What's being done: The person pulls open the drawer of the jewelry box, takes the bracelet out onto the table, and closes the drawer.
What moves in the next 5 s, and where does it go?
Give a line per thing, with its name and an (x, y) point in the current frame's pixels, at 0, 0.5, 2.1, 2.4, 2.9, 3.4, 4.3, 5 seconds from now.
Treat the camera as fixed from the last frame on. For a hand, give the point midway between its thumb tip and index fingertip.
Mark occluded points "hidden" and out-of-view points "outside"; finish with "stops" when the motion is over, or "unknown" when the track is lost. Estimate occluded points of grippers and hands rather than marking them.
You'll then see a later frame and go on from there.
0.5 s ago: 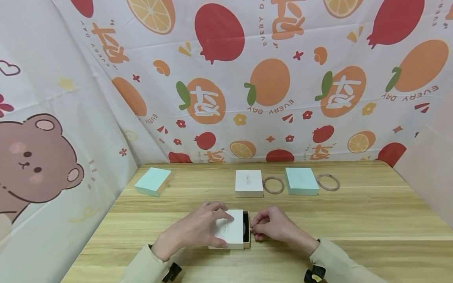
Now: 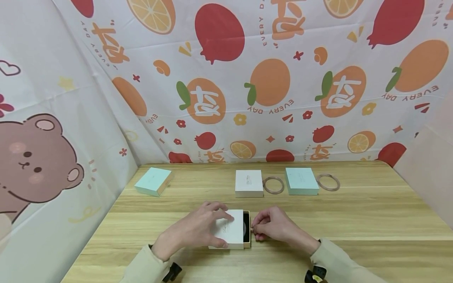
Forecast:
right hand: (241, 231) (243, 230) (246, 230) (247, 230) (248, 230) (249, 230) (252, 230) (253, 230)

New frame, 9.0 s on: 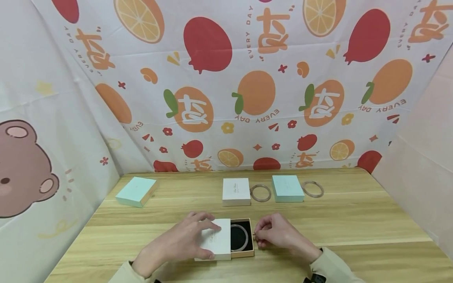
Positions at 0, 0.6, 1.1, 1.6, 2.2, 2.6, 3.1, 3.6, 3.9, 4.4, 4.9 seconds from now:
thin pinkish-gray bracelet: (236, 238) (236, 238) (236, 238) (236, 238) (236, 238) (241, 238) (242, 238) (245, 236) (245, 230) (240, 214) (239, 204)
right hand: (244, 238) (248, 238) (249, 237) (250, 238) (246, 230) (234, 234) (233, 231) (240, 228) (241, 221) (237, 207) (234, 197)

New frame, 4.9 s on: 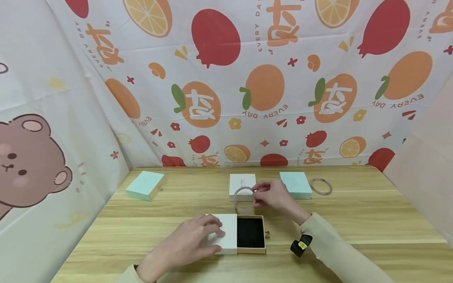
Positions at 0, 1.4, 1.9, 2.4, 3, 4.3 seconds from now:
thin pinkish-gray bracelet: (246, 200) (226, 191) (217, 190) stops
right hand: (241, 193) (212, 186) (209, 191) (207, 195) (208, 197) (254, 231)

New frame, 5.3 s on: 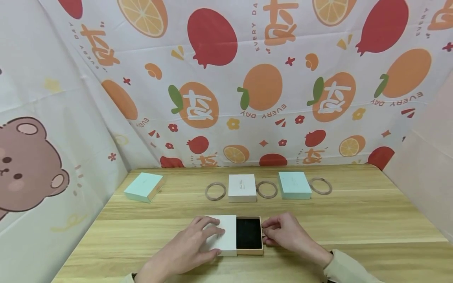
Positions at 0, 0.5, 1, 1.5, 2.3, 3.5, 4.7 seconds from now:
right hand: (251, 232) (246, 231) (241, 232) (237, 232) (234, 231) (228, 231) (225, 234)

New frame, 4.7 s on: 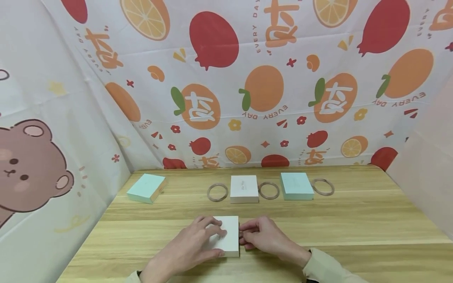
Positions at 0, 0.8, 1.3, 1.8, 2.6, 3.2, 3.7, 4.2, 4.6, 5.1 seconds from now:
white jewelry box with drawer: (224, 236) (224, 235) (202, 222) (188, 205) (191, 190) stops
mint green jewelry box: (147, 188) (147, 188) (147, 188) (147, 188) (147, 188) (147, 188) (146, 188) (152, 206) (157, 224) (161, 225)
left hand: (213, 246) (213, 245) (190, 229) (177, 211) (180, 195) (171, 187) (144, 199) unknown
right hand: (227, 235) (239, 228) (240, 227) (243, 227) (246, 226) (249, 226) (250, 228) stops

